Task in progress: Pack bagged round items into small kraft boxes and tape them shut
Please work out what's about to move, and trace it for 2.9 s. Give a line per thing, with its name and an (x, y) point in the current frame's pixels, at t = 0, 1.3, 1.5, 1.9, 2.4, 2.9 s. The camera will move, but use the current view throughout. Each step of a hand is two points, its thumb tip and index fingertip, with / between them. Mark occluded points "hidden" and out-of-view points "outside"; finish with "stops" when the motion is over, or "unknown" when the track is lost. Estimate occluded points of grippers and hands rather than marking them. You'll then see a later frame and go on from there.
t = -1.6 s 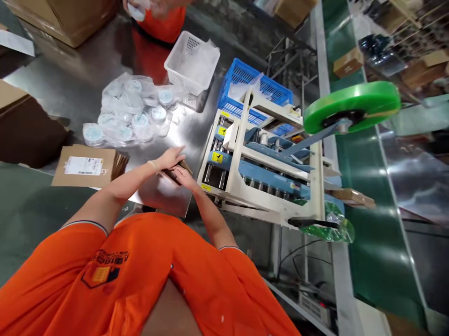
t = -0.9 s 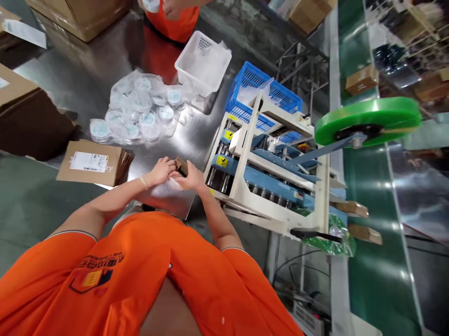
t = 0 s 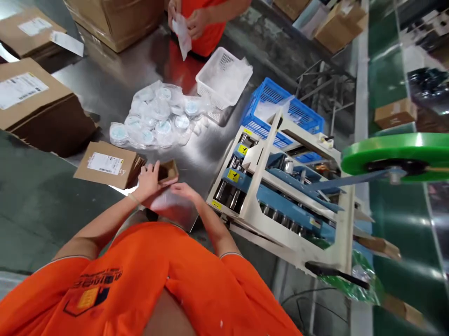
small kraft box: (166, 174) (187, 184) (184, 183) (187, 183) (183, 181) (192, 180)
left hand: (170, 184)/(162, 165) (185, 189)/(182, 177) (185, 189)/(184, 184) (182, 189)/(185, 179) (180, 184)/(180, 174) (182, 189)/(180, 170)
right hand: (172, 179)/(172, 181) (173, 179)/(175, 182) (188, 177)/(187, 178) (185, 184)/(183, 185) (186, 184)/(188, 178) (183, 190)/(189, 174)

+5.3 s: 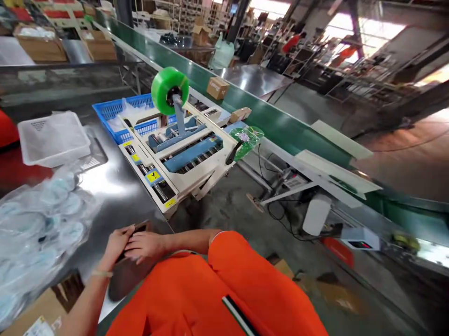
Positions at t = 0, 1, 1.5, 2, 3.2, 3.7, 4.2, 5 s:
small kraft box: (135, 237) (116, 240) (118, 248) (81, 268) (107, 240) (108, 243) (106, 245) (109, 199)
right hand: (133, 256)/(127, 256) (123, 238)/(117, 227) (141, 254)/(124, 234) unknown

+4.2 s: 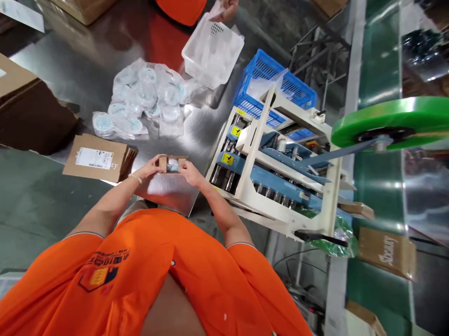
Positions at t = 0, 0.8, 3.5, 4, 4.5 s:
small kraft box: (172, 165) (194, 145) (358, 211) stops
small kraft box: hidden hidden (176, 170) (172, 166) (156, 164)
left hand: (168, 168)/(167, 159) (192, 155)/(188, 136) unknown
right hand: (179, 170)/(178, 171) (191, 169)/(196, 164) (168, 171)/(166, 176) (170, 179)/(175, 160) (163, 143)/(161, 146)

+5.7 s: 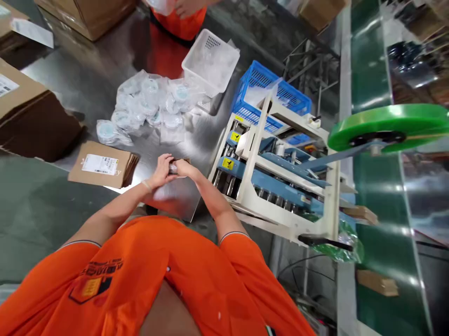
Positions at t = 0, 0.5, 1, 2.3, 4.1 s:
small kraft box: (177, 167) (175, 170) (173, 168) (240, 146) hidden
left hand: (179, 176)/(174, 161) (178, 177)/(178, 169) (168, 172)/(167, 162) (234, 162)/(239, 142) unknown
right hand: (171, 169)/(170, 169) (184, 167)/(181, 165) (181, 176)/(180, 178) (191, 176)/(191, 173) (166, 183)/(162, 175)

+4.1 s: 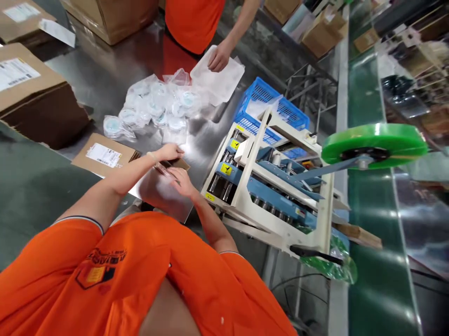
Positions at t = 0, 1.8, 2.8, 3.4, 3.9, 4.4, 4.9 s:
small kraft box: (173, 167) (167, 160) (180, 167) (181, 169) (179, 166) (189, 160) (241, 150)
bagged round item: (176, 129) (177, 128) (176, 169) (178, 171) (177, 166) hidden hidden
right hand: (165, 180)/(162, 172) (180, 124)/(181, 122) (171, 165)/(174, 168) (180, 175)/(180, 176) (181, 170)/(183, 160) (186, 173)/(198, 163) (190, 177)/(192, 173)

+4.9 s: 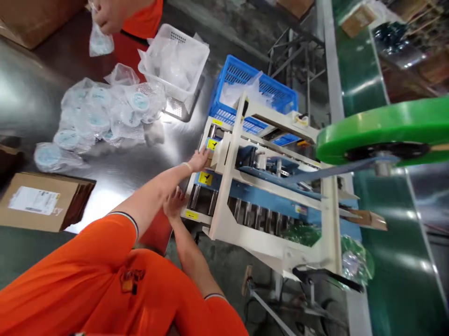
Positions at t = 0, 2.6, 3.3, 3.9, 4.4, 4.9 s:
small kraft box: (210, 158) hidden (371, 275) stops
small kraft box: hidden (62, 205) (124, 216) (134, 218) (134, 212) (116, 210)
left hand: (208, 170)/(207, 150) (50, 210)/(37, 201) (112, 212)/(114, 214) (134, 219)/(132, 206) (135, 215)/(131, 204) (116, 220)/(104, 200)
right hand: (165, 194)/(168, 187) (105, 189)/(108, 184) (141, 217)/(136, 205) (125, 226)/(131, 225) (126, 221)/(136, 199) (119, 215)/(126, 210)

